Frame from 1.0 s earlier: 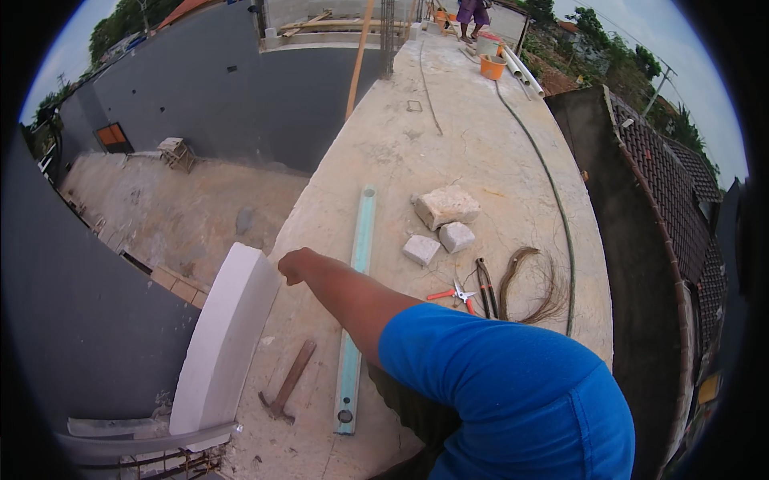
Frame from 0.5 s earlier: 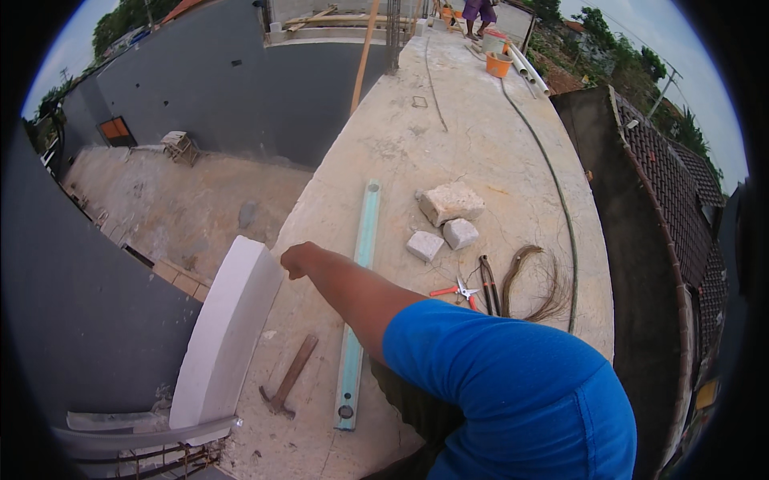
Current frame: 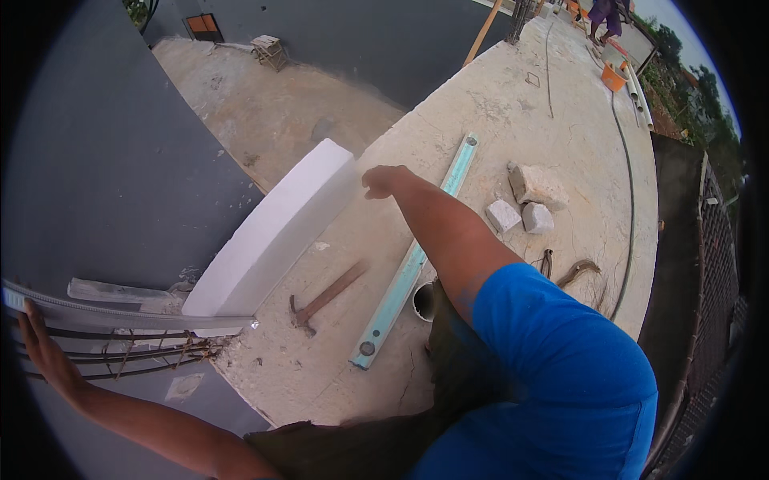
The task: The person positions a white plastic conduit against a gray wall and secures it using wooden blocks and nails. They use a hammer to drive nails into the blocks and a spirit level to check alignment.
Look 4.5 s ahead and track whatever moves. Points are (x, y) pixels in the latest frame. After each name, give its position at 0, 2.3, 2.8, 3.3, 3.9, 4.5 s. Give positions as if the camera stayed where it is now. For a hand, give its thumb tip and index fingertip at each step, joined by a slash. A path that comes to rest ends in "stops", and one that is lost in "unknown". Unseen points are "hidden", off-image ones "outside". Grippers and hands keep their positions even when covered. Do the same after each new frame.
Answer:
long silver metal channel: (120, 319) hidden hidden (94, 342) hidden (51, 314)
right hand: (369, 195)/(366, 185) (354, 207)/(352, 198) (343, 209)/(344, 202) (345, 211)/(342, 200) (346, 211)/(349, 198) (366, 203)/(380, 204)

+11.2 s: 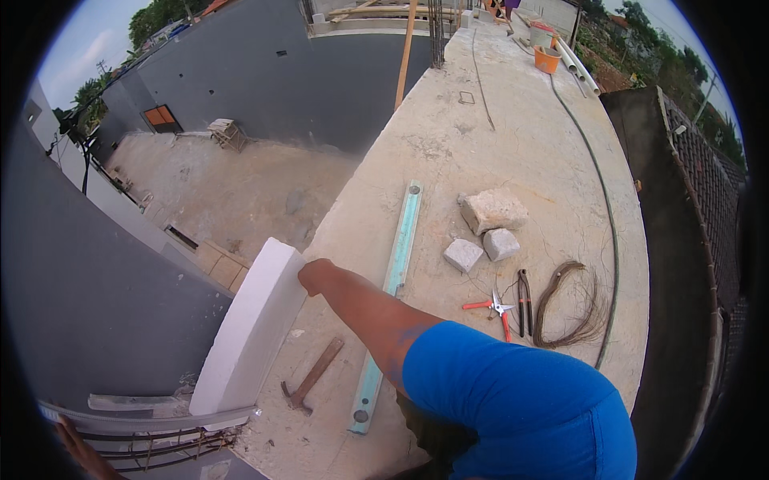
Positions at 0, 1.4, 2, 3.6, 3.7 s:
long silver metal channel: (144, 424) (83, 397) (68, 379) (144, 404) (144, 403)
left hand: (48, 366)/(53, 363) (55, 382)/(56, 372) (63, 377)/(60, 371) (60, 365)/(48, 355) (60, 364)/(48, 356)
right hand: (317, 286)/(318, 278) (330, 278)/(328, 266) (333, 276)/(331, 263) (340, 267)/(340, 255) (340, 267)/(340, 254)

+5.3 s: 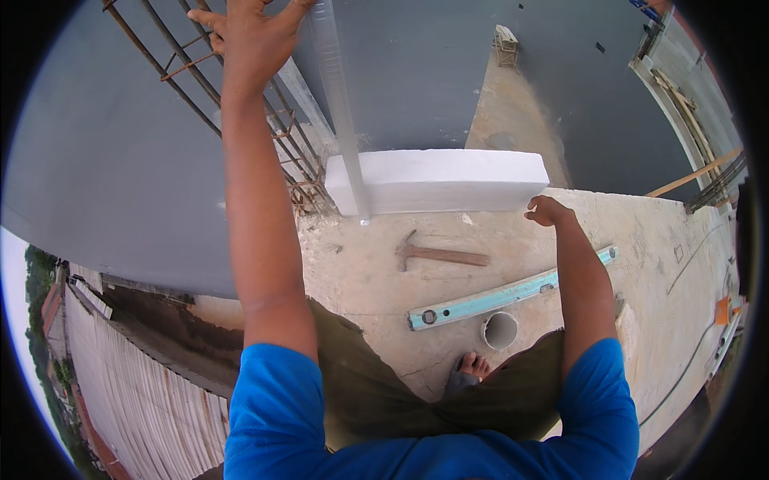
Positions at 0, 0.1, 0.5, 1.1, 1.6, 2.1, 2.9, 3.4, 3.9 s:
long silver metal channel: (339, 96) (341, 95) (313, 51) (304, 88) hidden hidden (303, 72) stops
left hand: outside outside outside (249, 15)/outside unknown

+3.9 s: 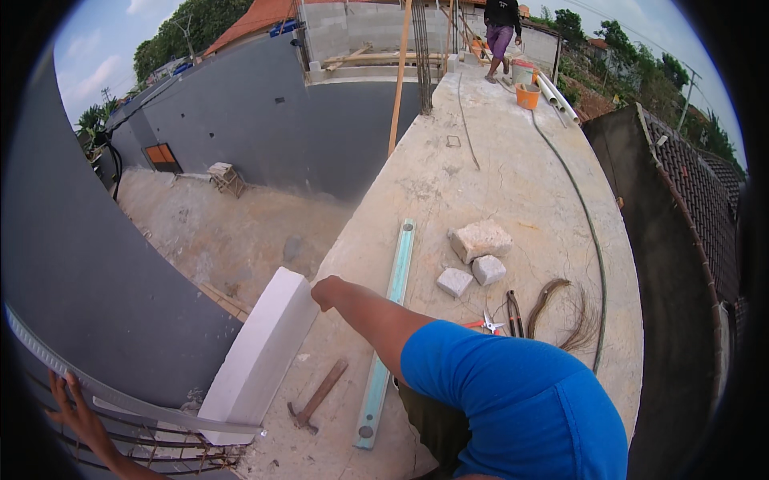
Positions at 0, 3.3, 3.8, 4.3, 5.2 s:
short thick wooden block: hidden (423, 216) (337, 388) (310, 390) (310, 390)
slim wooden block: hidden (419, 180) (351, 402) (342, 388) (342, 388)
right hand: (326, 310)/(326, 304) (414, 203)/(414, 184) (319, 367)/(333, 366) (344, 157)/(349, 139) (343, 83)/(329, 83)

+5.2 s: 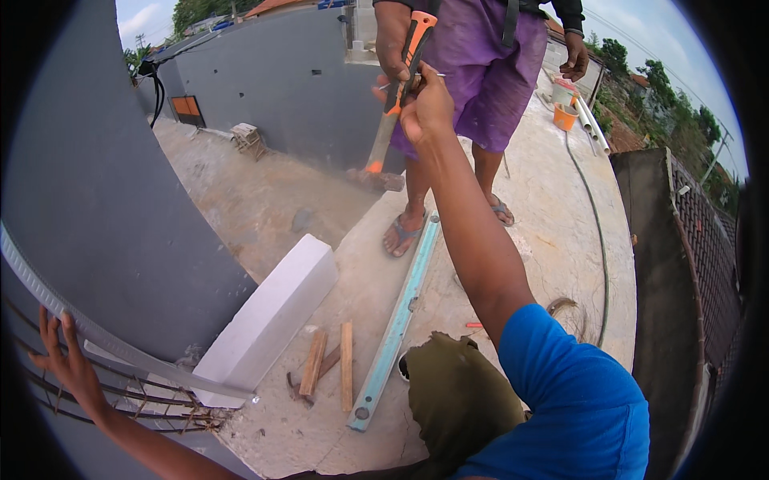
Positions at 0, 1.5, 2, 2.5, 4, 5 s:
long silver metal channel: (120, 349) hidden hidden hidden (119, 340) (181, 391)
claw hammer with wooden handle: (324, 366) (324, 366) (324, 366) (324, 366) (330, 370) (362, 391)
small metal nails: (433, 76) (505, 269) (521, 320) (424, 337) hidden hidden
right hand: (423, 65)/(408, 62) (512, 254)/(504, 256) (520, 311)/(519, 320) (420, 340)/(417, 340) (355, 358)/(348, 350) (390, 390)/(387, 380)

